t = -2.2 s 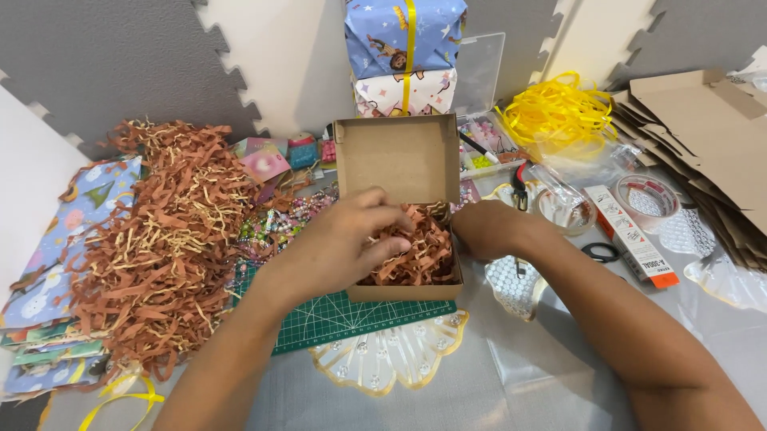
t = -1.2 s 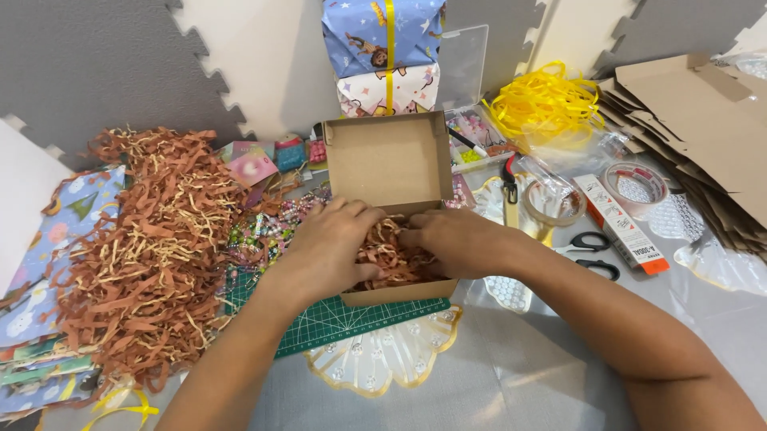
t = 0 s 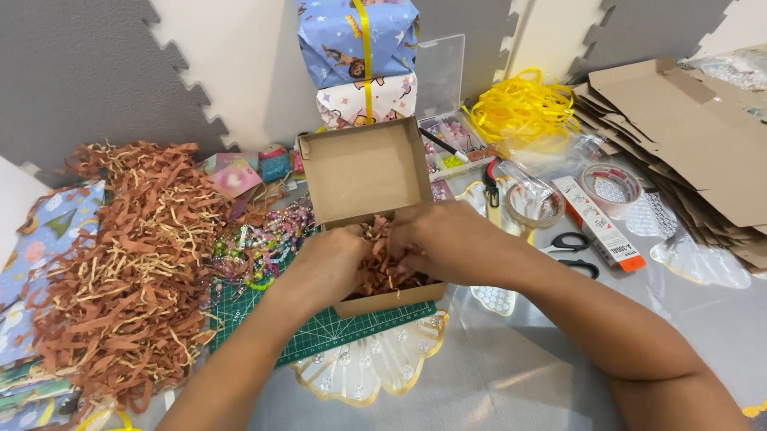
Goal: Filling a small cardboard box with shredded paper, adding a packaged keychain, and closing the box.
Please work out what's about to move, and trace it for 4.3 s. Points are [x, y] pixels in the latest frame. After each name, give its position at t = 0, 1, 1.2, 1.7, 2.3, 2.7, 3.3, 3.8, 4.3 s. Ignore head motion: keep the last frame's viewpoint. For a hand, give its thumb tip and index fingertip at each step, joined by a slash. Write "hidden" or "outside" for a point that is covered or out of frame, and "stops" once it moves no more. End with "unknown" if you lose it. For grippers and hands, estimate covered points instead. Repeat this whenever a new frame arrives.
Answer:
bunch of brown shredded paper: [383, 257] [394, 253] [397, 252] [403, 256] [404, 254] [407, 258] [362, 293] stops
pink card with beaded keychain: [442, 192] [441, 193] [442, 194] [464, 179] [486, 171] [502, 146] [459, 136] [443, 273] [431, 285]
clear plastic sleeve: hidden [441, 193] [442, 194] [464, 179] [484, 177] [498, 153] [446, 144] [433, 271] [427, 278]
left hand: [356, 272]/[355, 267] [390, 264]/[384, 254] [400, 281]/[387, 244] [387, 277]/[387, 237] [427, 261]/[411, 204] [419, 254]/[416, 213] [391, 224]/[374, 175] [370, 246]/[348, 272] [366, 206]/[348, 157]
right hand: [408, 264]/[407, 255] [434, 205]/[454, 192] [433, 210]/[446, 183] [487, 168]/[482, 142] [518, 132]/[511, 138] [543, 111]/[533, 114] [539, 95]/[540, 89] [484, 276]/[453, 239] [416, 250]/[406, 262]

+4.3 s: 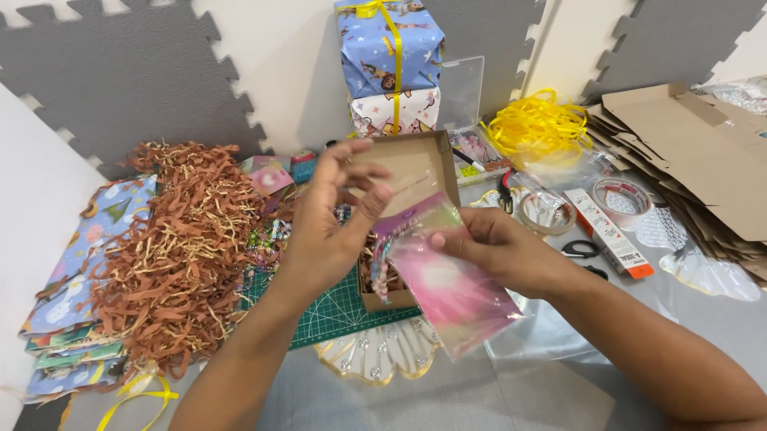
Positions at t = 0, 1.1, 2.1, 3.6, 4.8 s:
pink card with beaded keychain: [443, 273] [425, 238] [436, 260] [421, 215] [520, 131]
clear plastic sleeve: [440, 266] [429, 231] [434, 252] [411, 228] [404, 246]
left hand: [391, 193]/[376, 154] [425, 224]/[424, 225] [419, 221]/[409, 222] [413, 252]/[400, 197] [419, 245]/[422, 233]
right hand: [431, 239]/[421, 251] [488, 181]/[494, 169] [448, 201]/[449, 213] [473, 173]/[481, 177] [588, 62]/[594, 71]

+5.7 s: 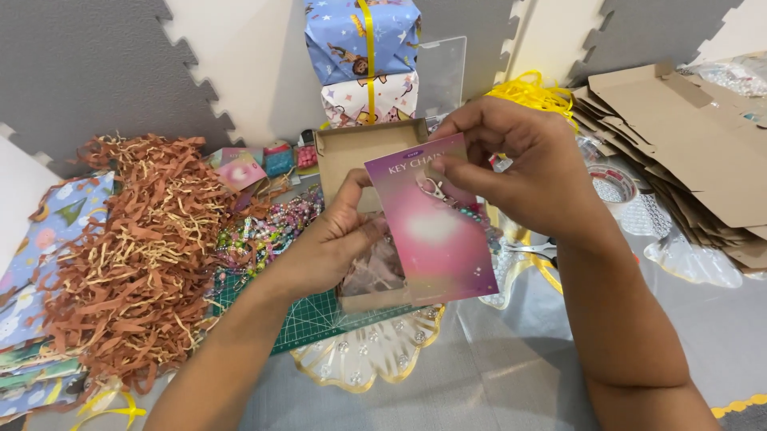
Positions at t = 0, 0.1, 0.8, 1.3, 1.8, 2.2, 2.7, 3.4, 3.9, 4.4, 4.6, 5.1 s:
pink card with beaded keychain: [431, 220] [441, 220] [349, 172] [356, 179] [394, 204] [401, 211] [390, 197] [392, 205] [413, 229] [402, 249] [407, 228] [425, 145]
clear plastic sleeve: [375, 266] [378, 267] [367, 241] [358, 247] [372, 262] [378, 268] [378, 265] [377, 268] [360, 274] [347, 280] [345, 268] [340, 236]
left hand: [389, 221]/[397, 187] [389, 221]/[415, 202] [332, 180]/[285, 227] [337, 180]/[291, 223] [375, 199]/[355, 225] [382, 201]/[390, 213] [369, 194]/[375, 198] [378, 197]/[383, 209] [389, 216]/[398, 226] [389, 232]/[396, 244] [367, 196]/[379, 223] [352, 215]/[335, 161]
right hand: [435, 165]/[438, 145] [433, 161]/[439, 142] [415, 202]/[406, 160] [423, 193]/[413, 195] [419, 184]/[422, 171] [428, 185]/[409, 182] [439, 213]/[430, 204] [414, 233]/[388, 227] [430, 167]/[426, 139] [409, 211]/[407, 213] [419, 189]/[407, 190] [459, 128]/[450, 124]

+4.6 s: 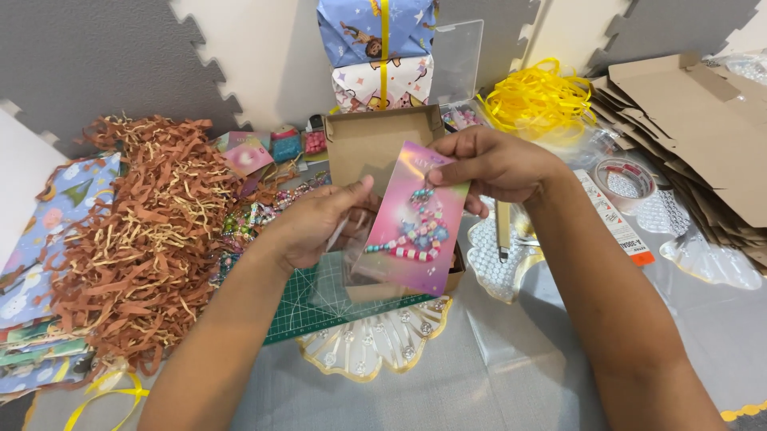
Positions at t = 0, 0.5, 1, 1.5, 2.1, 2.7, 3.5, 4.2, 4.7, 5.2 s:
pink card with beaded keychain: [417, 218] [438, 132] [427, 122] [422, 129] [420, 159] [422, 170] [421, 189] [415, 229] [410, 240] [402, 208]
clear plastic sleeve: [352, 257] [348, 224] [349, 227] [346, 228] [348, 239] [361, 237] [395, 238] [410, 237] [407, 234] [397, 196]
left hand: [376, 183]/[388, 212] [361, 202]/[344, 146] [366, 209]/[329, 151] [361, 203]/[336, 143] [379, 219]/[380, 173] [386, 235]/[400, 192] [404, 229]/[410, 188] [392, 194]/[408, 197] [371, 179]/[394, 190] [334, 153]/[370, 134]
right hand: [431, 178]/[418, 179] [475, 115]/[465, 111] [464, 108]/[457, 103] [454, 114]/[447, 108] [449, 132]/[440, 124] [449, 140]/[439, 136] [432, 150]/[432, 121] [424, 164]/[416, 182] [422, 184]/[416, 177] [416, 172]/[423, 119]

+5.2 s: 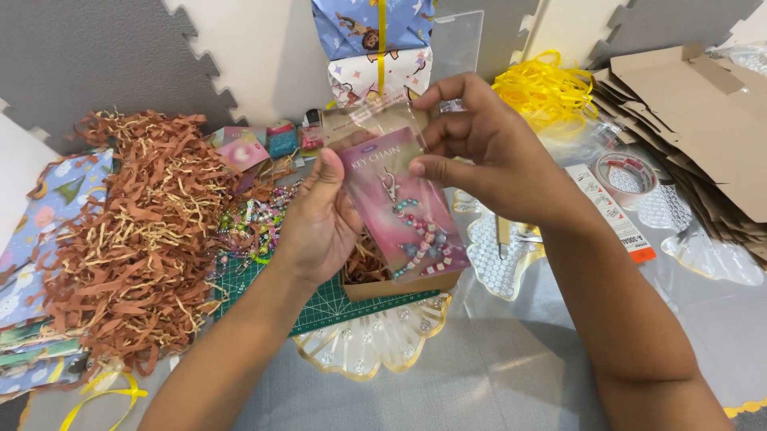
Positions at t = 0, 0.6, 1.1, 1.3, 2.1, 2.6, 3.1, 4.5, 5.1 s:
pink card with beaded keychain: [401, 206] [400, 174] [416, 203] [415, 179] [388, 163] [407, 215] [392, 219] [385, 218] [380, 215]
clear plastic sleeve: [397, 194] [396, 158] [405, 189] [409, 168] [385, 150] [404, 202] [393, 205] [386, 218] [380, 215]
left hand: [331, 150]/[368, 129] [427, 236]/[424, 211] [410, 249]/[419, 206] [430, 246]/[420, 205] [404, 198]/[407, 180] [378, 180]/[379, 188] [352, 164]/[360, 155] [343, 174]/[335, 204] [338, 165]/[352, 155]
right hand: [416, 170]/[423, 115] [432, 146]/[450, 89] [419, 185]/[439, 164] [423, 160]/[451, 143] [407, 185]/[406, 154] [413, 177]/[415, 172] [414, 175]/[402, 161] [428, 147]/[405, 162] [412, 171]/[418, 140]

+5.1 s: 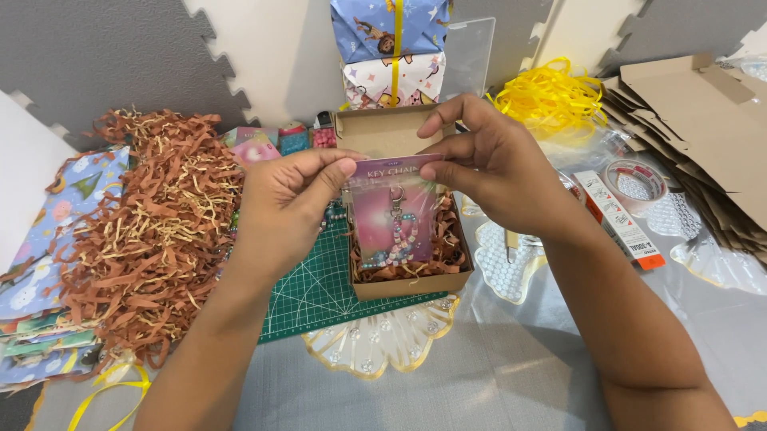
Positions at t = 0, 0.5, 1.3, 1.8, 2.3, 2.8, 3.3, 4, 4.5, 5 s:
bunch of brown shredded paper: [441, 248] [441, 248] [412, 242] [405, 269] stops
pink card with beaded keychain: [392, 213] [394, 192] [429, 196] [406, 231] [403, 236] [404, 239] [408, 242] stops
clear plastic sleeve: [392, 213] [394, 192] [429, 196] [406, 231] [403, 236] [404, 239] [408, 242] stops
left hand: [352, 164]/[365, 154] [358, 162]/[364, 166] [426, 270]/[436, 262] [352, 222]/[358, 213] [332, 247]/[332, 232] [360, 236]/[357, 234] [361, 241]/[352, 230] [361, 225]/[342, 195] [366, 250]/[342, 176] [345, 254]/[322, 146]
right hand: [424, 171]/[430, 141] [430, 138]/[436, 113] [416, 138]/[410, 123] [376, 199]/[373, 187] [373, 203]/[366, 197] [373, 203]/[369, 199] [371, 215]/[365, 213] [371, 230]/[369, 217] [470, 215]/[463, 210] [451, 235]/[443, 228]

